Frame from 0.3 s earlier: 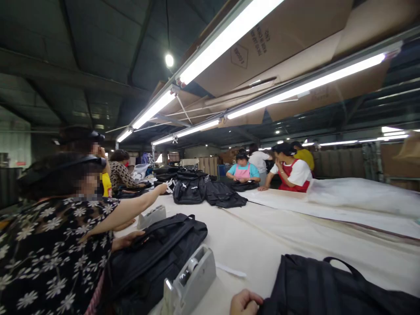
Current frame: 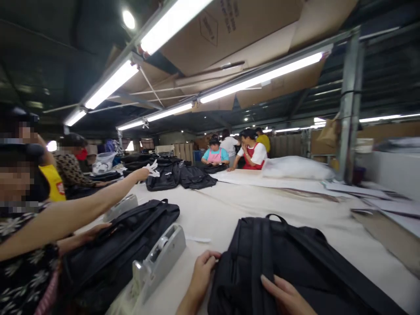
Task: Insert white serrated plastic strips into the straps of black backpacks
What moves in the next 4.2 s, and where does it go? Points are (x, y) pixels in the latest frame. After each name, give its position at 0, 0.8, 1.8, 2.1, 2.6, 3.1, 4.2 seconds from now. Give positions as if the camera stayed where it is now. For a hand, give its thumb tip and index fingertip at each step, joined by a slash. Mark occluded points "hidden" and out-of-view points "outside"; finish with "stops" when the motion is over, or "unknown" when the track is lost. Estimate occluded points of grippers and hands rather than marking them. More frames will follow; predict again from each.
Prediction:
black backpack: (289, 276) (287, 276) (295, 301) (293, 302) (289, 296) (309, 294) (291, 283)
left hand: (216, 260)/(220, 259) (220, 256)/(223, 252) (249, 292)/(250, 302) (250, 276)/outside (265, 263)/(254, 262) (263, 260)/(262, 245) (257, 271)/(252, 279)
right hand: (259, 273)/(250, 276) (289, 258)/(278, 259) (266, 234)/(269, 243) (261, 233)/(266, 243) (272, 241)/(274, 255) (296, 304)/(245, 303) (268, 243)/(251, 253)

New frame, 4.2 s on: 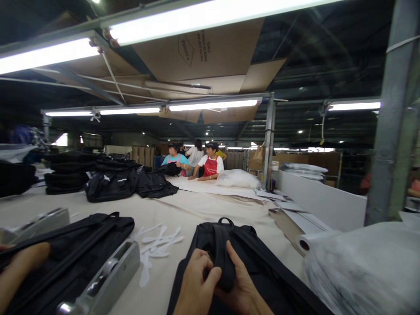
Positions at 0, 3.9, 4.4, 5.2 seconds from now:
white serrated plastic strip: hidden (231, 270) (214, 277) (215, 265)
right hand: (223, 244)/(209, 256) (223, 266)/(218, 261) (195, 261)/(192, 259) (205, 257)/(199, 250)

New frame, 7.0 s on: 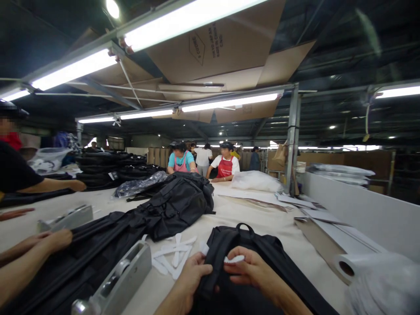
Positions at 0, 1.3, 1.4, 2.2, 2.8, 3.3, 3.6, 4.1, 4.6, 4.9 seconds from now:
black backpack: (253, 280) (247, 287) (247, 287) (240, 288) (239, 284) (237, 285) (238, 284) (240, 286) (254, 300) (261, 303)
white serrated plastic strip: (226, 259) (209, 258) (208, 257) (206, 268) (205, 262) (207, 259) (207, 258) (207, 253) (217, 272) (222, 274)
left hand: (212, 269)/(214, 259) (210, 283)/(213, 256) (209, 281)/(213, 259) (210, 288)/(214, 272) (210, 286)/(212, 268) (210, 283)/(212, 274) (211, 282)/(218, 271) (212, 285)/(219, 269) (219, 274)/(217, 277) (223, 273)/(218, 283)
right hand: (232, 263)/(228, 259) (220, 261)/(214, 251) (219, 260)/(214, 249) (213, 260)/(214, 269) (212, 262)/(215, 264) (213, 254)/(211, 258) (211, 259)/(210, 263) (213, 245)/(210, 245) (221, 276)/(223, 289) (220, 282)/(226, 292)

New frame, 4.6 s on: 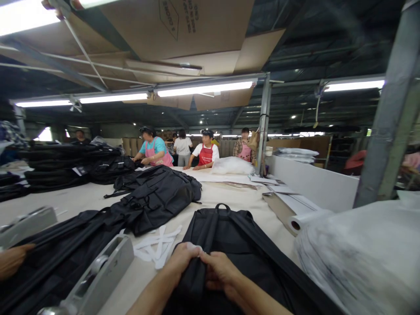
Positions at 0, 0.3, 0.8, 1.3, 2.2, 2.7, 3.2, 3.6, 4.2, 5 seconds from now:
black backpack: (230, 265) (235, 266) (243, 281) (243, 280) (234, 278) (232, 273) (227, 267) (228, 277) (233, 281) (233, 277)
white serrated plastic strip: (196, 249) (193, 247) (217, 266) stops
left hand: (200, 251)/(198, 254) (203, 250)/(200, 258) (224, 262)/(221, 257) (253, 217)/(272, 235) (252, 226)/(252, 225) (258, 238)/(255, 235) (261, 277)/(263, 272) (245, 284)/(243, 273) (230, 305)/(227, 287) (260, 293)/(252, 272)
right hand: (201, 252)/(204, 262) (201, 257)/(207, 264) (294, 267)/(296, 265) (256, 203)/(255, 210) (281, 252)/(248, 282) (270, 221)/(240, 243) (250, 243)/(241, 260) (251, 255)/(242, 266) (253, 258)/(246, 268) (252, 257)/(248, 274)

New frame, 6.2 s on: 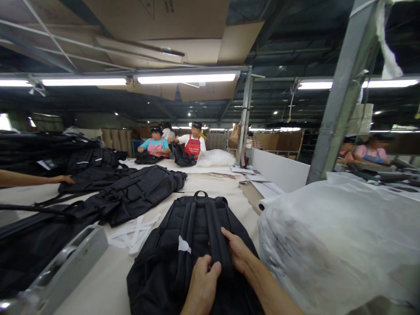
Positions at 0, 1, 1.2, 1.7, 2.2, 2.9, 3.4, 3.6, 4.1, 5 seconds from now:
black backpack: (196, 256) (196, 256) (195, 257) (195, 261) (201, 264) (198, 258) (197, 263) (197, 262) (199, 260) (201, 256)
left hand: (217, 264)/(216, 272) (217, 268)/(216, 268) (217, 270)/(214, 270) (209, 258)/(215, 260) (183, 299)/(185, 274) (211, 268)/(209, 259) (215, 273)/(215, 270) (215, 276)/(219, 271) (185, 261)/(179, 270) (193, 263)/(195, 257)
right hand: (220, 228)/(210, 234) (220, 227)/(207, 237) (215, 235)/(207, 242) (212, 240)/(207, 245) (213, 244)/(209, 246) (212, 242)/(207, 247) (213, 241)/(205, 253) (213, 241)/(206, 254) (213, 244)/(208, 250) (214, 244)/(210, 248)

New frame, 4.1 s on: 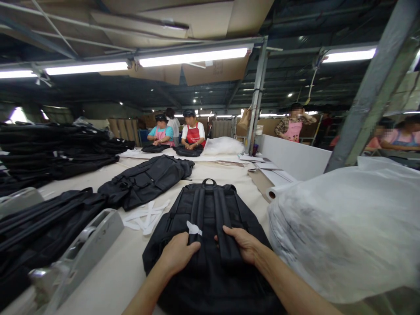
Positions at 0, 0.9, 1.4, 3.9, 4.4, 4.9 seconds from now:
black backpack: (210, 243) (212, 239) (212, 241) (171, 215) stops
white serrated plastic strip: hidden hidden hidden hidden (141, 215) (154, 209)
left hand: (196, 244)/(191, 251) (204, 245)/(205, 239) (205, 236)/(209, 239) (155, 207)/(160, 208) unknown
right hand: (223, 228)/(217, 233) (223, 228)/(220, 232) (222, 226)/(217, 231) (169, 208)/(169, 214) (152, 231)/(151, 229) (151, 199)/(152, 198)

